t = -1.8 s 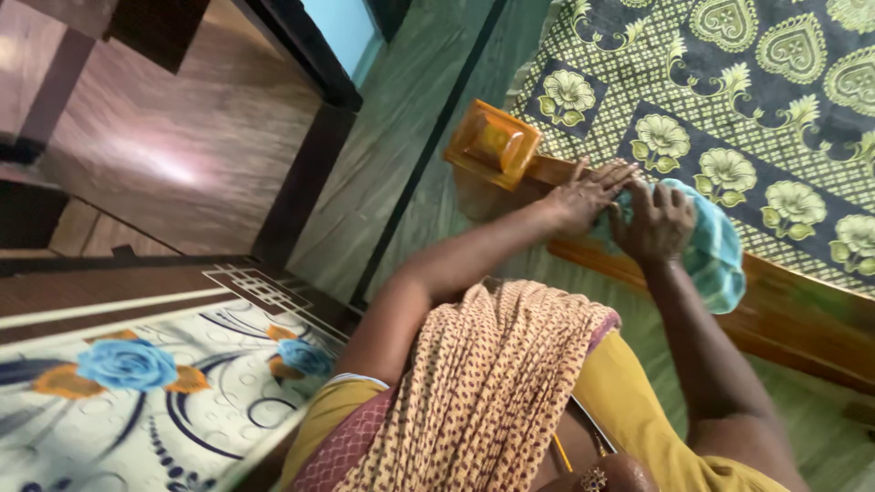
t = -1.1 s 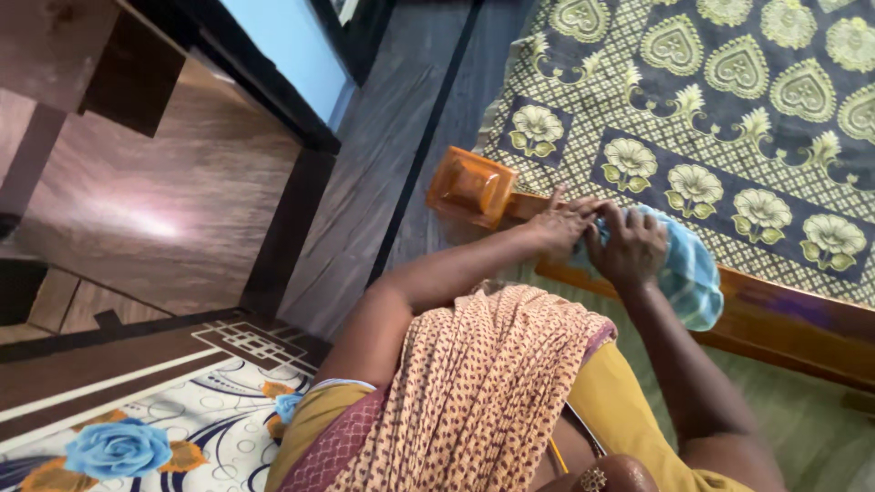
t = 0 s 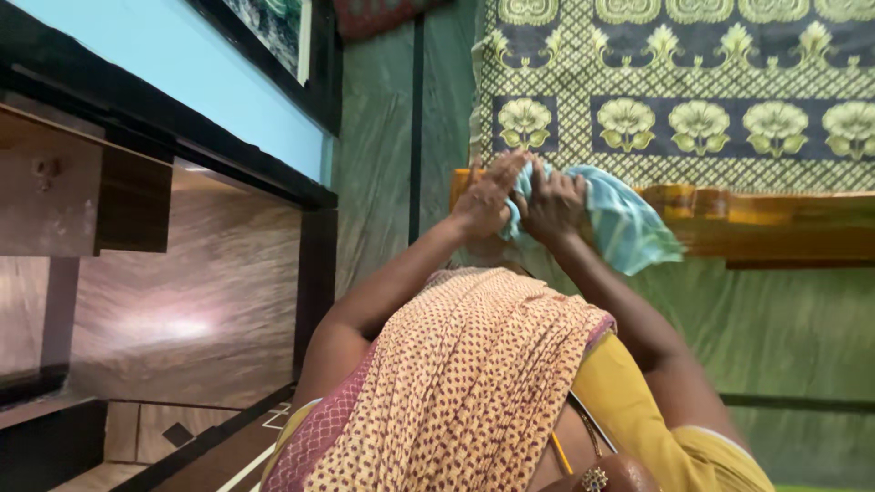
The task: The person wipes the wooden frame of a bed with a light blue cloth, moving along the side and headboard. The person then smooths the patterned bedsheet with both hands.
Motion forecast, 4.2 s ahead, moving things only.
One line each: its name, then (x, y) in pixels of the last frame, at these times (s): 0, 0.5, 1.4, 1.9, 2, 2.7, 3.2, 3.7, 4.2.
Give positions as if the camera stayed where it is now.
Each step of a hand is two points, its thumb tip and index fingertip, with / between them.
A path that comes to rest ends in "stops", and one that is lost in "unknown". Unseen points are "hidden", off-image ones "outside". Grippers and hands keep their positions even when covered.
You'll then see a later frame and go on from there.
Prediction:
light blue cloth: (595, 212) (500, 223) (529, 201) (630, 183) (621, 182) (614, 178) (779, 200) (798, 183) outside
left hand: (504, 206)/(525, 156) (443, 241)/(439, 187) (485, 201)/(487, 160) (523, 198)/(523, 164) (545, 202)/(548, 168) (563, 182)/(545, 195) (680, 204)/(683, 168) (766, 223)/(783, 168) (759, 219)/(786, 173)
right hand: (511, 193)/(538, 156) (439, 236)/(438, 208) (501, 192)/(511, 168) (624, 176)/(633, 162) (607, 182)/(619, 169) (596, 185)/(611, 166) (780, 192)/(789, 181) (745, 196)/(773, 184) outside

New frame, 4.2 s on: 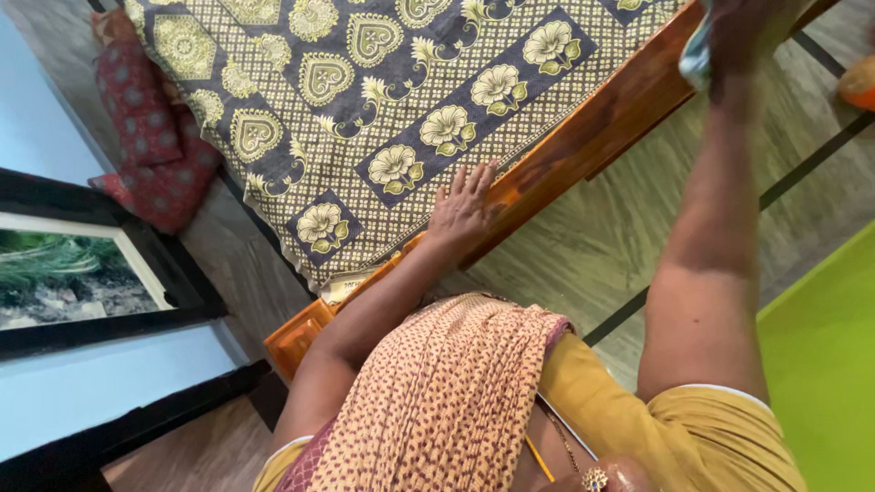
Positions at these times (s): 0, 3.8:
light blue cloth: (699, 52) outside
left hand: (504, 203)/(493, 159) outside
right hand: (659, 25)/outside outside

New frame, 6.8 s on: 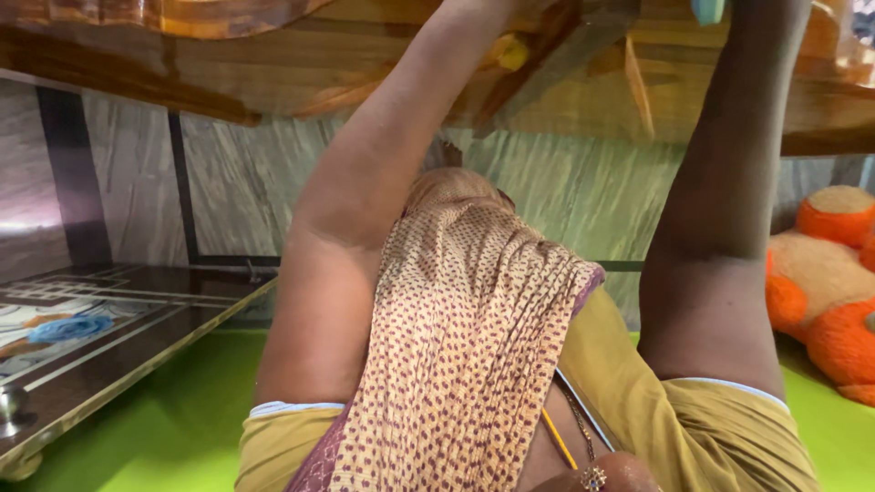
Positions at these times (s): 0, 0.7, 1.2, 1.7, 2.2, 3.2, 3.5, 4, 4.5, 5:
light blue cloth: hidden (616, 29) outside (623, 4) (717, 65) (585, 10) (623, 23) (632, 37) (723, 40) outside

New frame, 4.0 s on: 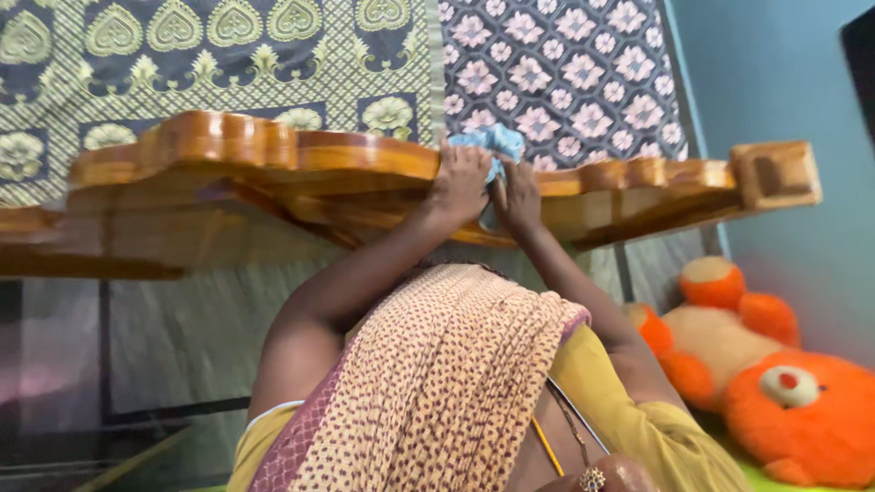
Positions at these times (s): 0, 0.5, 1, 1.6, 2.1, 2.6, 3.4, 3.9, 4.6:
light blue cloth: (489, 153) (560, 155) (672, 153) (730, 150) (790, 177) (803, 155) (776, 163) (731, 157) (700, 155)
left hand: (487, 191)/(482, 152) (554, 203)/(537, 165) (651, 188)/(652, 144) (674, 198)/(710, 159) (727, 203)/(765, 168) (783, 177)/(800, 153) (726, 195)/(761, 163) (703, 180)/(723, 157) (667, 176)/(669, 155)
right hand: (496, 179)/(497, 157) (559, 184)/(553, 160) (657, 181)/(666, 160) (704, 168)/(715, 154) (754, 186)/(774, 169) (796, 162)/(804, 155) (759, 169)/(772, 167) (715, 169)/(732, 165) (671, 179)/(696, 154)

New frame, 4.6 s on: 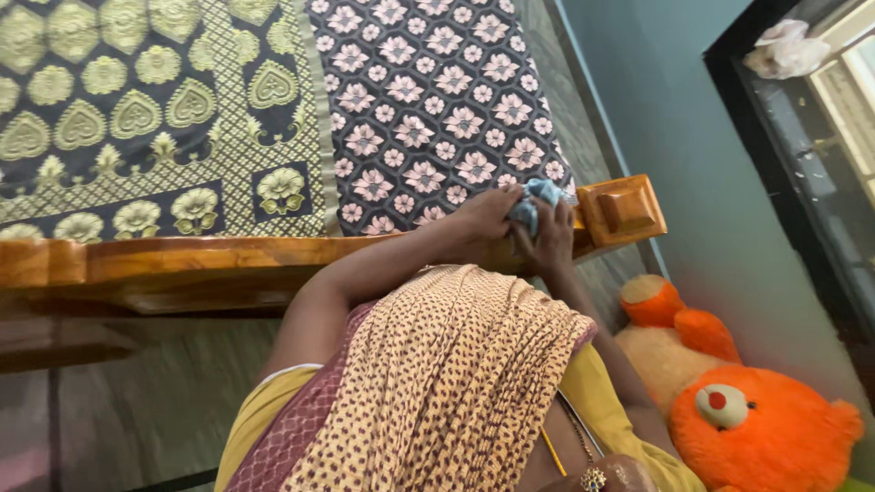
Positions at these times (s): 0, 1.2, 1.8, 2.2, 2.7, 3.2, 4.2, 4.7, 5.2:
light blue cloth: (539, 201) (480, 218) (455, 214) (457, 225) (437, 223) (417, 224) (359, 238) (286, 237) (201, 239)
left hand: (512, 223)/(515, 203) (486, 236)/(474, 190) (476, 225)/(470, 203) (463, 247)/(460, 202) (451, 246)/(440, 212) (415, 243)/(408, 214) (338, 236)/(337, 211) (274, 249)/(274, 217) (182, 252)/(165, 219)
right hand: (516, 226)/(534, 201) (485, 240)/(483, 208) (460, 188)/(465, 191) (453, 232)/(459, 205) (435, 233)/(436, 206) (417, 220)/(418, 202) (367, 262)/(353, 219) (314, 272)/(298, 230) (238, 273)/(206, 222)

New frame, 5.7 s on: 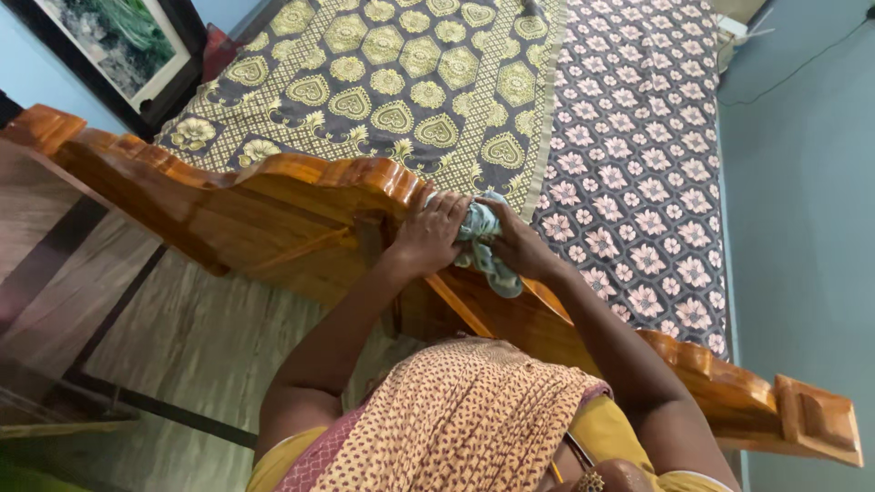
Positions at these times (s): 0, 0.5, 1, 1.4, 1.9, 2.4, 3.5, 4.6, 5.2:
light blue cloth: (481, 235) (468, 227) (440, 205) (395, 185) (341, 171) (324, 173) (285, 160) (240, 158) (217, 159)
left hand: (463, 242)/(464, 194) (455, 238)/(460, 199) (419, 222)/(431, 184) (378, 172)/(381, 147) (333, 199)/(318, 132) (346, 205)/(334, 142) (275, 163)/(271, 140) (239, 163)/(233, 157) (215, 162)/(199, 161)
right hand: (486, 242)/(478, 199) (468, 259)/(472, 211) (427, 252)/(445, 196) (378, 184)/(392, 141) (360, 211)/(347, 155) (322, 202)/(320, 152) (306, 185)/(289, 167) (252, 180)/(251, 160) (252, 181)/(240, 143)

